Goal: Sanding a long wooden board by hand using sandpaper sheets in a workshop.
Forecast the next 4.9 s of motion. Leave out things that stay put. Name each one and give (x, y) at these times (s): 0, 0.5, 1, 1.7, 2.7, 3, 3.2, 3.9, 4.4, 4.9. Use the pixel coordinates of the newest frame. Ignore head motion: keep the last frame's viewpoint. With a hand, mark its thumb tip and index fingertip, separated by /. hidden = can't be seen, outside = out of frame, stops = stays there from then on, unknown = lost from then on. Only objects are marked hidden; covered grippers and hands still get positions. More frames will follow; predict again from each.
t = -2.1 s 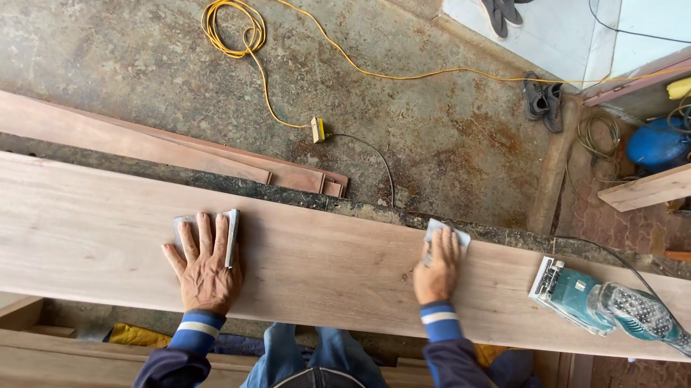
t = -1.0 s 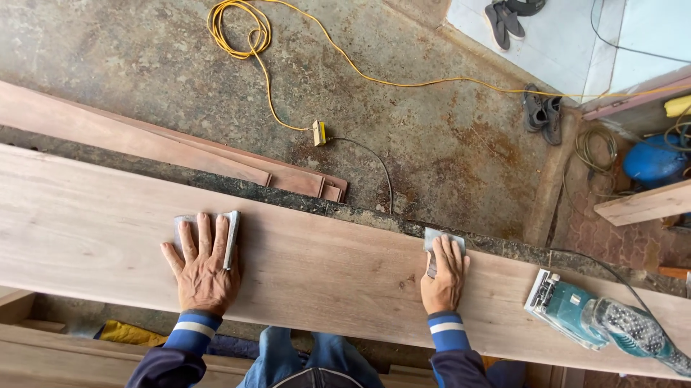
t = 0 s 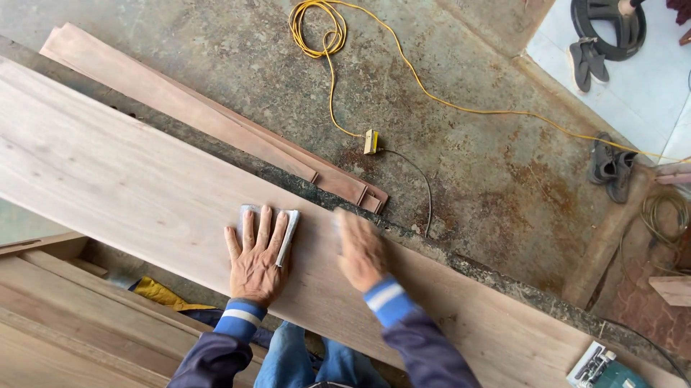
gray folded sandpaper sheet: (270, 228) (267, 230) (262, 224) (262, 224) (265, 227) (266, 229) (264, 227) (277, 261) (287, 274) (295, 276)
small light blue sandpaper sheet: (353, 230) (391, 251) (439, 265) (443, 274) (350, 232) (440, 325) (385, 285) (406, 312) (441, 353) (397, 311)
left hand: (285, 254)/(284, 214) (279, 253)/(281, 214) (276, 247)/(275, 210) (279, 241)/(278, 207) (281, 248)/(280, 212) (278, 255)/(279, 211) (277, 253)/(278, 211) (298, 275)/(286, 241) (306, 286)/(292, 255) (313, 290)/(299, 258)
right hand: (355, 243)/(347, 210) (378, 256)/(386, 230) (428, 276)/(437, 253) (427, 280)/(444, 259) (340, 248)/(348, 222) (416, 326)/(420, 302) (364, 300)/(367, 273) (393, 324)/(383, 304) (431, 364)/(418, 346) (394, 324)/(379, 307)

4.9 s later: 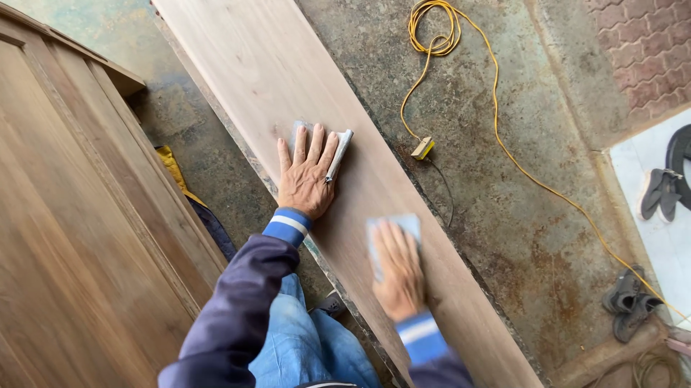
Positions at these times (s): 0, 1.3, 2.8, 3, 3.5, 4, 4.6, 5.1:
gray folded sandpaper sheet: (322, 150) (386, 253) (419, 323) (420, 326) (435, 329) (397, 257) (326, 128) (321, 119)
small light blue sandpaper sheet: (393, 241) (499, 344) (504, 345) (504, 346) (509, 348) (510, 348) (376, 249) (400, 239)
left hand: (328, 175)/(336, 135) (388, 265)/(398, 231) (405, 332)/(418, 325) (400, 330)/(417, 326) (428, 355)/(457, 341) (387, 289)/(417, 260) (328, 156)/(341, 120) (316, 141)/(335, 112)
right hand: (381, 254)/(379, 227) (473, 346)/(491, 328) (477, 345)/(495, 328) (478, 345)/(495, 328) (483, 347)/(500, 329) (483, 349)/(501, 330) (359, 265)/(371, 235) (371, 232)/(394, 221)

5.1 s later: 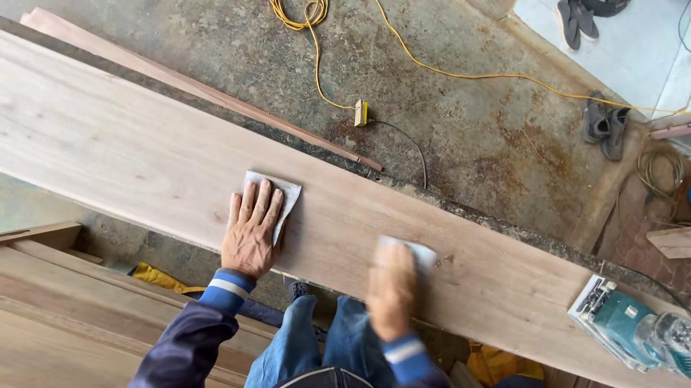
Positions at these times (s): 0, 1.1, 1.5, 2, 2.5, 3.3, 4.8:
gray folded sandpaper sheet: (270, 202) (224, 188) (206, 190) (207, 193) (207, 196) (206, 193) (214, 198)
small light blue sandpaper sheet: (406, 260) (331, 226) (368, 255) (350, 251) (361, 252) (394, 267) (344, 225)
left hand: (279, 222)/(278, 187) (238, 213)/(231, 174) (231, 212)/(210, 174) (228, 216)/(209, 178) (231, 213)/(210, 180) (229, 213)/(209, 180) (238, 217)/(217, 181)
right hand: (379, 268)/(392, 249) (337, 249)/(318, 222) (365, 269)/(342, 252) (350, 268)/(325, 247) (353, 263)/(334, 242) (385, 282)/(370, 259) (341, 243)/(322, 222)

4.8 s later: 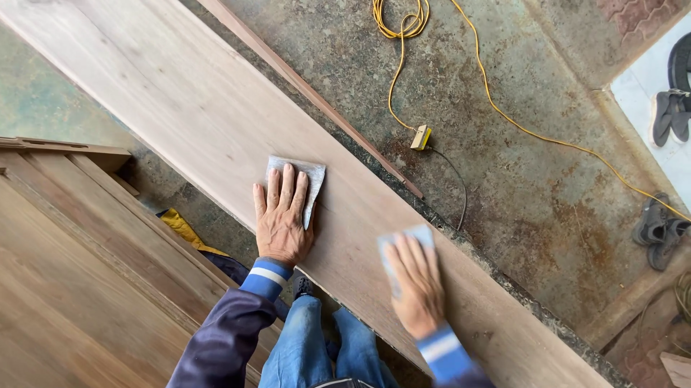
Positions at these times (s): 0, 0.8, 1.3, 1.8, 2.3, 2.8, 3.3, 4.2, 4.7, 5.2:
gray folded sandpaper sheet: (295, 188) (290, 184) (291, 184) (291, 182) (290, 186) (302, 205) (290, 221) (550, 337) (361, 256) (314, 183)
small light blue sandpaper sheet: (407, 254) (426, 274) (393, 283) (382, 298) (411, 318) (435, 298) (547, 382) outside (493, 337) (440, 290)
left hand: (310, 212)/(303, 173) (295, 216)/(297, 171) (296, 218)/(298, 172) (297, 218)/(297, 172) (296, 216)/(299, 172) (312, 237)/(321, 195) (307, 256)/(321, 211) (532, 351)/(562, 325) (372, 274)/(365, 236) (318, 205)/(321, 171)
right hand: (396, 270)/(389, 245) (397, 273)/(400, 252) (375, 289)/(371, 266) (369, 309)/(361, 284) (389, 317)/(390, 295) (418, 305)/(423, 284) (522, 387)/(536, 372) outside/(544, 376) unknown

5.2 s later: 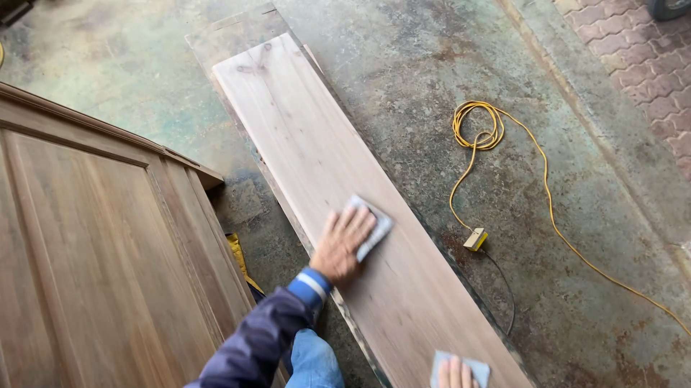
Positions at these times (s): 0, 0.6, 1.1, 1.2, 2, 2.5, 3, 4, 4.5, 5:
gray folded sandpaper sheet: (365, 225) (318, 115) (314, 116) (313, 123) (310, 130) (310, 130) (311, 132) (312, 124) (328, 156) (342, 171)
small light blue sandpaper sheet: (460, 372) (400, 274) (368, 217) (392, 267) (387, 269) (413, 300) (353, 253) (340, 252) (402, 337) (374, 289)
left hand: (363, 245)/(374, 217) (326, 133)/(325, 107) (324, 134)/(321, 109) (321, 140)/(318, 116) (315, 151)/(316, 122) (319, 145)/(316, 121) (318, 147)/(316, 121) (313, 155)/(317, 116) (328, 181)/(332, 148) (343, 194)/(347, 163)
right hand: (436, 387)/(446, 367) (384, 292)/(388, 266) (355, 234)/(355, 207) (379, 286)/(381, 259) (375, 285)/(373, 258) (398, 316)/(401, 290) (353, 270)/(339, 243) (329, 262)/(320, 240) (394, 352)/(385, 326) (373, 309)/(355, 283)

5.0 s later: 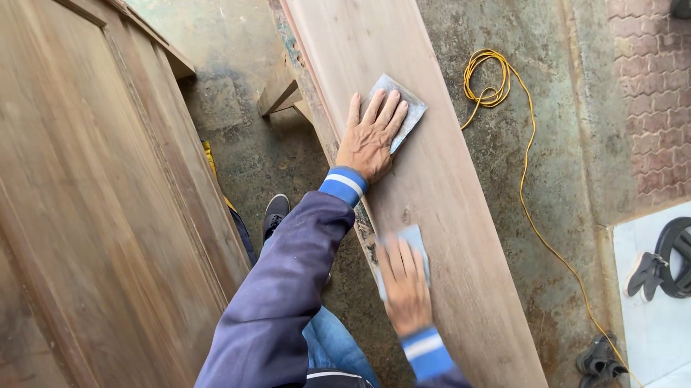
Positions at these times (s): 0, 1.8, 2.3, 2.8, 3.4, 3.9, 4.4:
gray folded sandpaper sheet: (394, 110) (340, 114) (346, 133) (431, 314) (433, 336) (425, 332) (410, 254)
small light blue sandpaper sheet: (402, 258) hidden hidden (506, 346) (502, 342) (498, 336) (500, 336)
left hand: (387, 140)/(404, 100) (362, 132)/(331, 101) (367, 155)/(339, 121) (447, 325)/(423, 297) (460, 349)/(426, 318) (439, 349)/(418, 314) (426, 278)/(401, 247)

